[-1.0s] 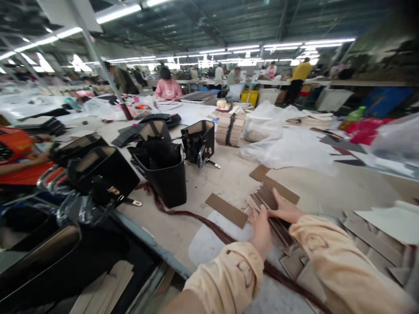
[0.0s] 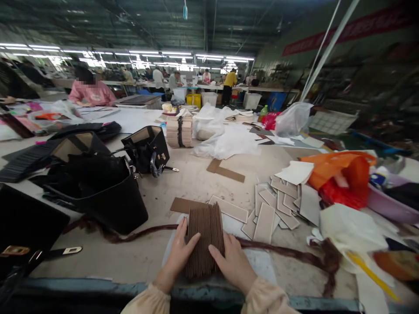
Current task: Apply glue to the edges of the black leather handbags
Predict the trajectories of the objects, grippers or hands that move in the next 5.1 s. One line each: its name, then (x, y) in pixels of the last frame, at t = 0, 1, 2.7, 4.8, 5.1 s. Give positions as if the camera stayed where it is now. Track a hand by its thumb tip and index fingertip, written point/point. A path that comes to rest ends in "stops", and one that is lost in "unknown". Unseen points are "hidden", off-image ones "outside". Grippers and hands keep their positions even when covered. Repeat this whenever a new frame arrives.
stack of brown leather panels: (205, 240) (198, 227) stops
brown leather panel: (185, 206) hidden (178, 184) (180, 188) (178, 189)
brown leather panel: (214, 165) (214, 165) (214, 165) hidden (205, 175)
left hand: (196, 236)/(187, 221) (184, 208)/(192, 200) (178, 183)/(177, 182) (178, 183)/(181, 183) (176, 182)/(182, 182)
right hand: (214, 245)/(220, 230) (235, 220)/(232, 206) (185, 176)/(186, 180) unknown

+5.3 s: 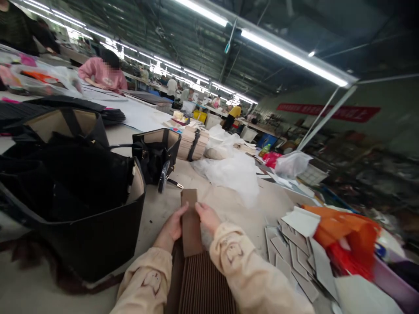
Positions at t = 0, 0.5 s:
brown leather panel: (191, 223) (183, 216)
left hand: (189, 204)/(196, 205) (187, 205)/(186, 202)
right hand: (197, 204)/(195, 205) (244, 197)/(263, 178)

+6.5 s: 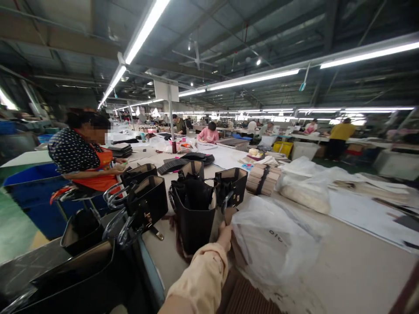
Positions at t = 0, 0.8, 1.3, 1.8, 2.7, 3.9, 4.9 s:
brown leather panel: (230, 215) outside hidden hidden outside hidden hidden
left hand: (238, 224)/(235, 221) outside unknown

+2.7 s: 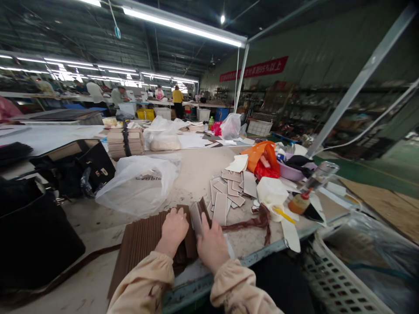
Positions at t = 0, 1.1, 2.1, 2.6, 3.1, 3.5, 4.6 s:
beige-backed leather panel: hidden (217, 192) (211, 205) (216, 207) (199, 193) (210, 192) (204, 213)
bunch of beige-backed panels: hidden (234, 184) (231, 194) (231, 197) (231, 187) (226, 193) (242, 185)
left hand: (182, 215)/(181, 211) (215, 194)/(210, 195) (211, 210)/(209, 206) (215, 212)/(213, 208) (201, 199)/(202, 195) (212, 198)/(211, 193) (205, 208)/(201, 204)
right hand: (201, 238)/(204, 214) (235, 193)/(235, 196) (229, 197)/(229, 189) (228, 195)/(228, 196) (230, 190)/(228, 189) (224, 195)/(222, 193) (240, 187)/(241, 188)

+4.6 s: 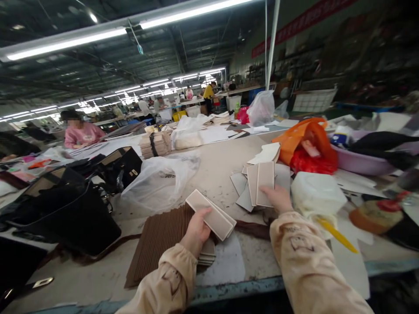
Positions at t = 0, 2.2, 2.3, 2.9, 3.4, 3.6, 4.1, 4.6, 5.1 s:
bunch of beige-backed panels: (262, 184) (223, 212) (221, 211) (220, 218) (223, 221) (223, 222) (225, 220) (208, 217) (203, 218)
left hand: (211, 209)/(208, 205) (205, 210)/(204, 201) (207, 209)/(206, 202) (196, 220)/(198, 217) (200, 225)/(200, 225) (205, 223)/(204, 222) (211, 233)/(210, 224) (201, 220)/(203, 211) (201, 217)/(211, 219)
right hand: (259, 186)/(262, 187) (224, 212)/(220, 208) (224, 212)/(220, 208) (222, 220)/(219, 217) (224, 224)/(219, 222) (224, 223)/(219, 221) (227, 221)/(223, 216) (216, 221)/(212, 208) (215, 253)/(205, 219)

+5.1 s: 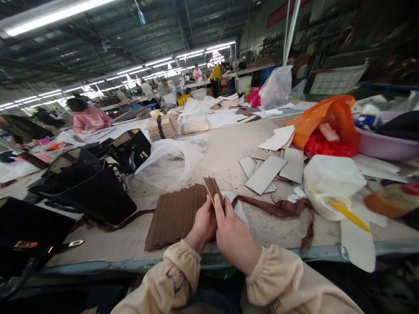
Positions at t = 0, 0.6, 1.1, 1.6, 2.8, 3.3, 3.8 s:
bunch of beige-backed panels: (215, 196) (216, 205) (226, 211) hidden hidden hidden hidden
grey rectangular panel: (266, 174) (266, 174) (266, 174) (266, 174) hidden (270, 155) (254, 174)
grey rectangular panel: (293, 165) (293, 165) (293, 165) (293, 165) (294, 166) (272, 156) (254, 174)
left hand: (212, 196)/(222, 197) (203, 195)/(204, 191) (220, 198)/(221, 194) unknown
right hand: (226, 227)/(217, 197) (197, 234)/(204, 203) (234, 207)/(232, 202) (252, 195)/(253, 195) unknown

